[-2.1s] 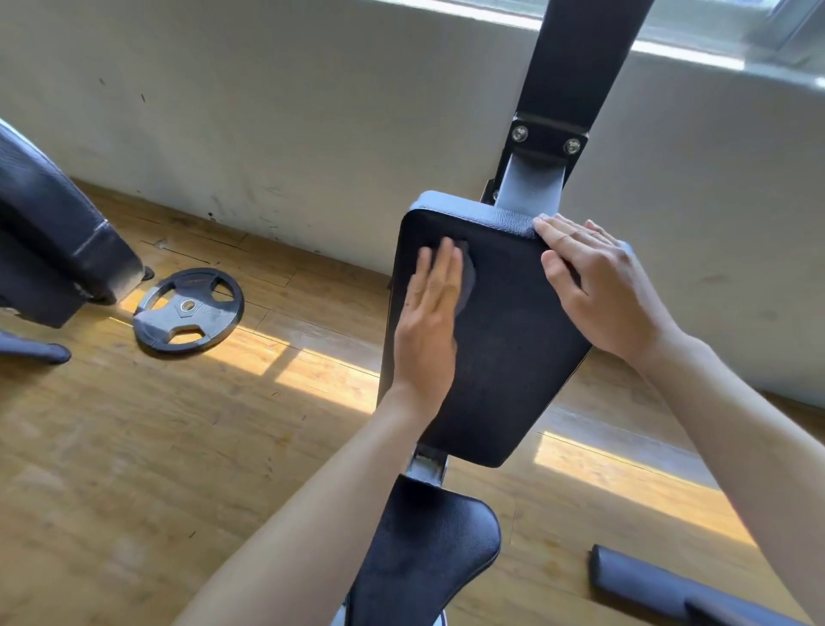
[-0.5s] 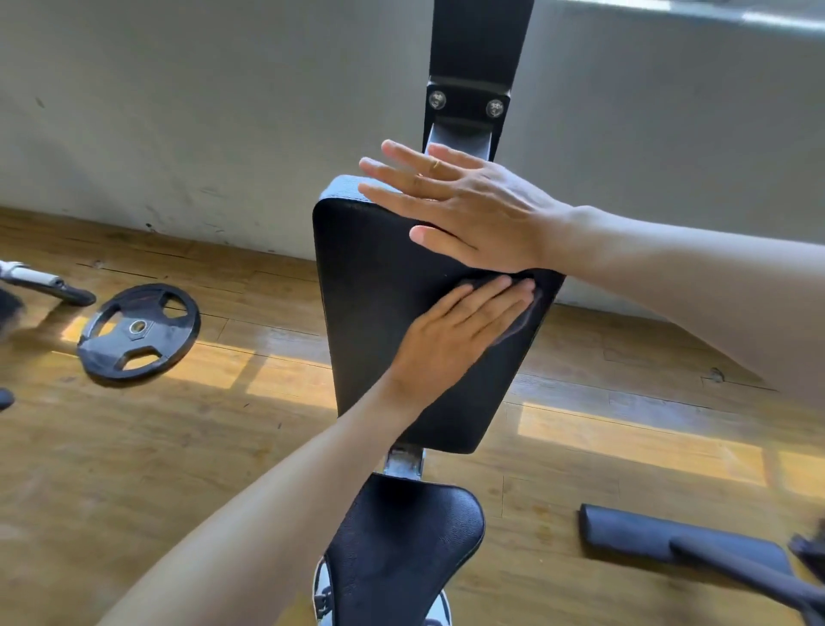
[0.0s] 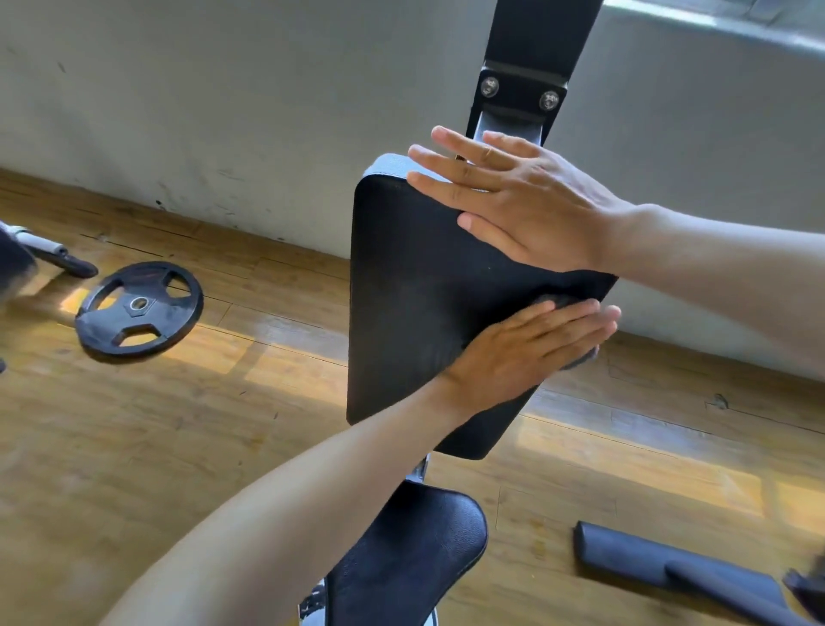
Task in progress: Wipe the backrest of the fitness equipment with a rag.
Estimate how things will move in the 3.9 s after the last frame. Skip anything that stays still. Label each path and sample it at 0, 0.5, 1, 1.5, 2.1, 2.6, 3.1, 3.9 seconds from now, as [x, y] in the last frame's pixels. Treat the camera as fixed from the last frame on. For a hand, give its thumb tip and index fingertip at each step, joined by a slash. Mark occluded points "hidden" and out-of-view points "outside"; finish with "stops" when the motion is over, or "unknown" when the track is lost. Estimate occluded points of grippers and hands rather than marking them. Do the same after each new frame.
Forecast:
small gray rag with a pink patch: hidden [391, 291] [394, 343] [388, 344] [378, 357] [376, 346] [379, 303] [366, 308]

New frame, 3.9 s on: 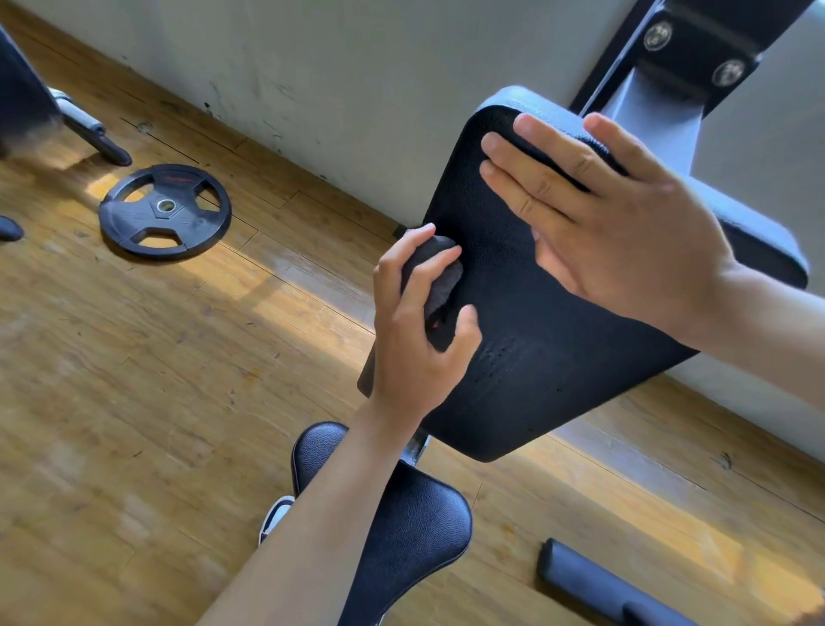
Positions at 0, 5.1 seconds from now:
small gray rag with a pink patch: [433, 274] [639, 315]
left hand: [459, 296]/[455, 259] [586, 353]/[658, 334]
right hand: [539, 222]/[500, 148] [743, 57]/outside

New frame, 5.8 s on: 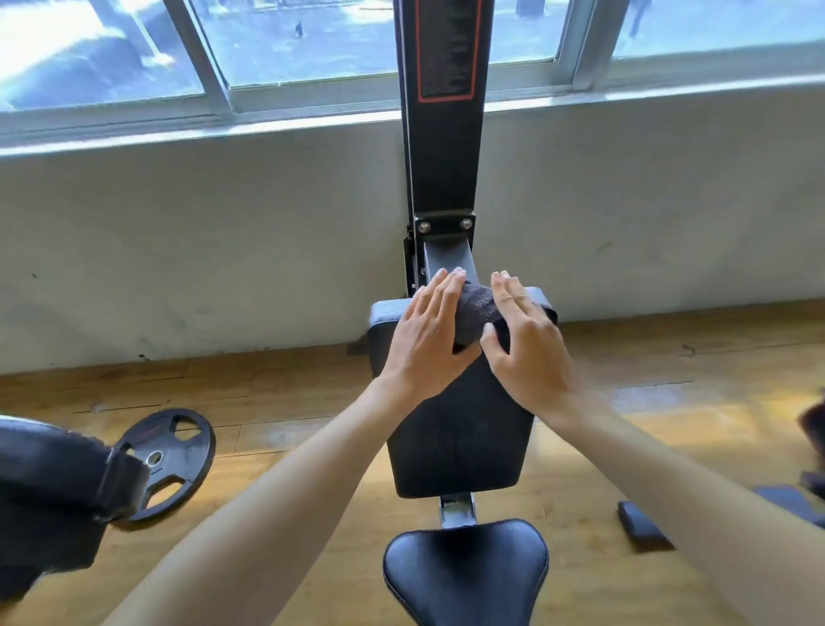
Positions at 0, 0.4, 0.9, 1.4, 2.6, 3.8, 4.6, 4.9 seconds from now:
small gray rag with a pink patch: [474, 311] [455, 312] [524, 332] [515, 356] [513, 418] [511, 468] [492, 443] [498, 469]
left hand: [479, 338]/[457, 277] [454, 347]/[440, 289] [472, 360]/[494, 319] [471, 363]/[499, 334] stops
right hand: [489, 324]/[500, 275] [448, 319]/[474, 284] [532, 357]/[536, 316] [511, 367]/[523, 346] [506, 430]/[517, 412] [501, 476]/[521, 462] [486, 455]/[497, 438] [489, 477]/[509, 463]

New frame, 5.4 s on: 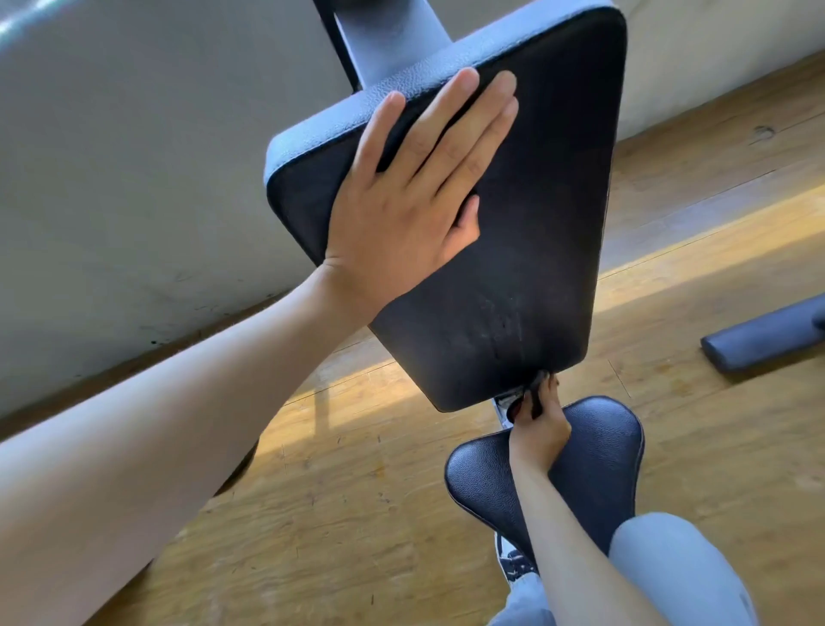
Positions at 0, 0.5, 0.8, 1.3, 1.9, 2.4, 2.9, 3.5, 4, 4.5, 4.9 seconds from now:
small gray rag with a pink patch: [531, 392] [582, 369] [565, 370] [502, 320] [525, 350] [504, 292] [510, 332] [501, 401] [495, 299] [502, 398] [531, 383]
right hand: [530, 398]/[544, 375] [585, 373]/[605, 366] [556, 370]/[548, 370] [499, 323]/[526, 301] [510, 372]/[518, 345] [498, 318]/[497, 292] [507, 355]/[511, 332] [503, 424]/[499, 396] [489, 324]/[486, 304] [500, 420]/[500, 394] [523, 389]/[538, 369]

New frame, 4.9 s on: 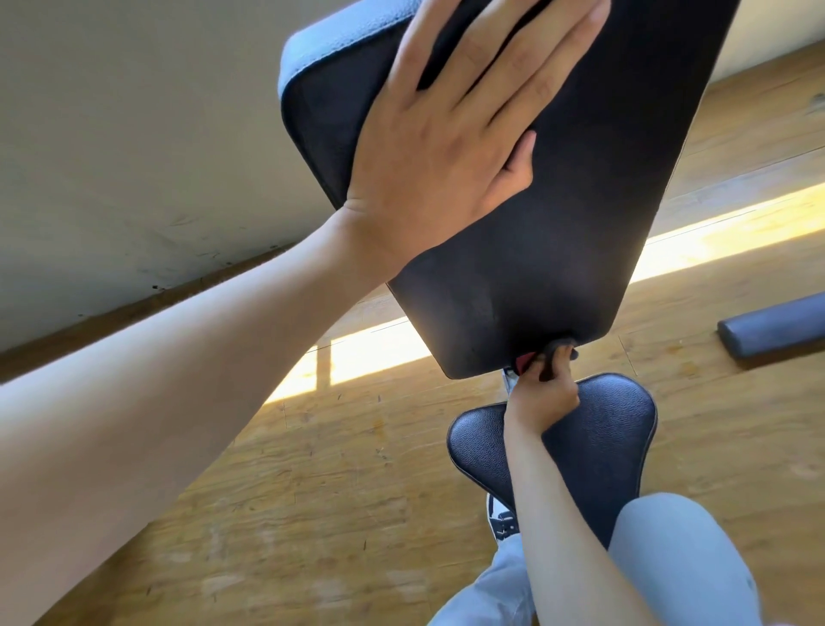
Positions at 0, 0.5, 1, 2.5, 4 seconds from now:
small gray rag with a pink patch: [549, 356] [488, 367] [492, 271] [472, 352] [425, 309]
left hand: [524, 114]/[581, 12] [525, 116]/[579, 24] [524, 119]/[574, 32] [527, 116]/[583, 21] [518, 115]/[586, 28]
right hand: [540, 362]/[558, 342] [484, 369]/[499, 352] [472, 305]/[481, 277] [474, 378]/[467, 356] [451, 328]/[421, 308]

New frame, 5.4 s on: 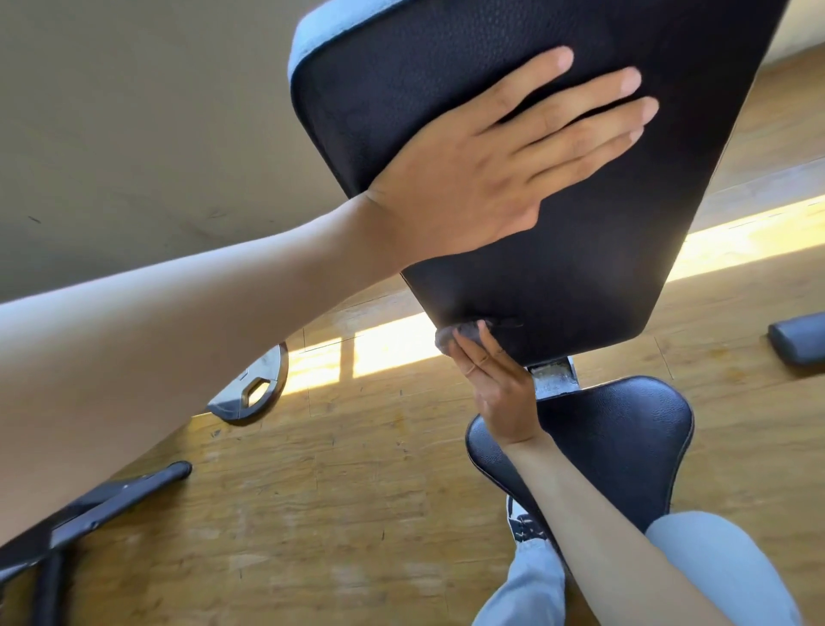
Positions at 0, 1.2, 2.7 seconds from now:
small gray rag with a pink patch: [459, 336] [484, 396] [587, 358]
right hand: [489, 355]/[457, 336] [498, 420]/[491, 385] [583, 364]/[610, 341]

